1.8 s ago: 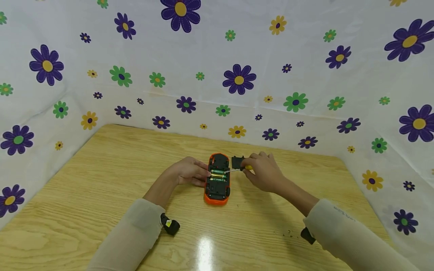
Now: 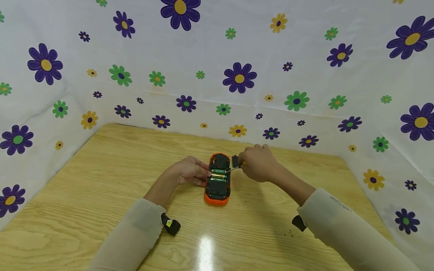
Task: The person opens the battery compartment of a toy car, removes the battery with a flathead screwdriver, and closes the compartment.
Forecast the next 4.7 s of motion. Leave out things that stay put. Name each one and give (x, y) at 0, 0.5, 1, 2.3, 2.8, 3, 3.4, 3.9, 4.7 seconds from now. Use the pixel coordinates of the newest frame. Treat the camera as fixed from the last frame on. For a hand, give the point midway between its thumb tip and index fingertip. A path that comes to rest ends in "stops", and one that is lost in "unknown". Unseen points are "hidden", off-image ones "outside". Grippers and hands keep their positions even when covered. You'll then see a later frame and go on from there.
yellow-handled screwdriver: (240, 167) (245, 167) (239, 171) (248, 174) (250, 172) (246, 174) (236, 174) (232, 174) (246, 176)
right hand: (241, 165) (244, 168) (244, 170) (245, 174) (247, 173) (244, 175) (242, 173) (237, 172) (243, 176)

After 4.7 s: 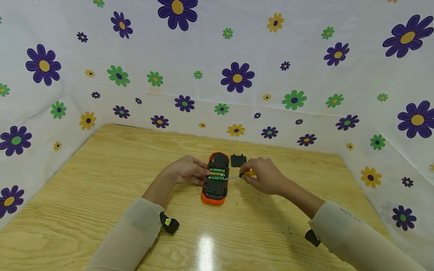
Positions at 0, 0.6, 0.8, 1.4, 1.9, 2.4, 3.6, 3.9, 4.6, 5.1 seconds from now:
yellow-handled screwdriver: (245, 175) (247, 176) (248, 176) (254, 173) (259, 175) (259, 182) (264, 176) (263, 176) (260, 170) (260, 170)
right hand: (241, 175) (243, 176) (244, 177) (252, 176) (255, 169) (257, 170) (260, 167) (260, 166) (244, 162) (229, 164)

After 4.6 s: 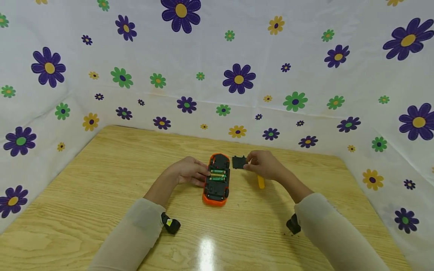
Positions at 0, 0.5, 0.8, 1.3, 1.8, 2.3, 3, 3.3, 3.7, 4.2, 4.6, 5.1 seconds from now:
green battery: (218, 172) (218, 172) (218, 172) (217, 171) (217, 171) (216, 172) (217, 171) (219, 169) (227, 166) (237, 168) stops
right hand: (245, 164) (230, 165) (226, 167) (224, 167) (222, 168) (220, 170) (221, 170) (224, 169) (231, 167) (240, 168) (244, 170) (243, 170)

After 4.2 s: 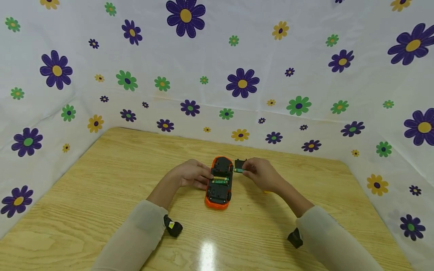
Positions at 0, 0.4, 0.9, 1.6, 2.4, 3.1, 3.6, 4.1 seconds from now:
right hand: (242, 171) (247, 173) (246, 173) (246, 174) (231, 175) (226, 177) stops

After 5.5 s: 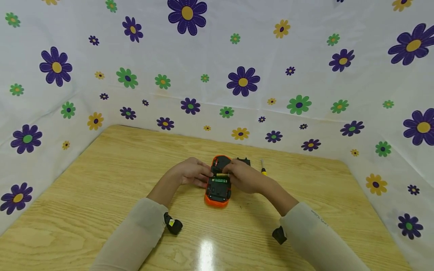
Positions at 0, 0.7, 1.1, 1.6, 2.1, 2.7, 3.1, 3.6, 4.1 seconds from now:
gold and green battery: (222, 175) (234, 172) (241, 172) (244, 177) (244, 180) (243, 180) hidden hidden hidden
right hand: (227, 173) (238, 172) (246, 172) (249, 175) (247, 179) (246, 179) (238, 177) (225, 178) (220, 181)

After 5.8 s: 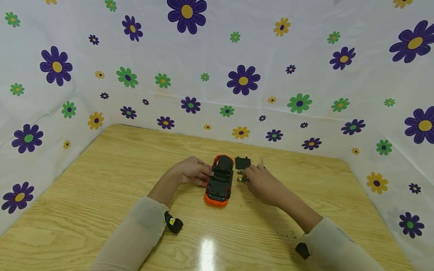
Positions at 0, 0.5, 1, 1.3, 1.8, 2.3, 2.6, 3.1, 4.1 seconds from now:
green battery: (245, 178) (245, 185) (243, 188) (242, 186) (245, 183) stops
right hand: (245, 180) (247, 184) (245, 187) (245, 184) (250, 166) (247, 157) (245, 158) (246, 158) (254, 153)

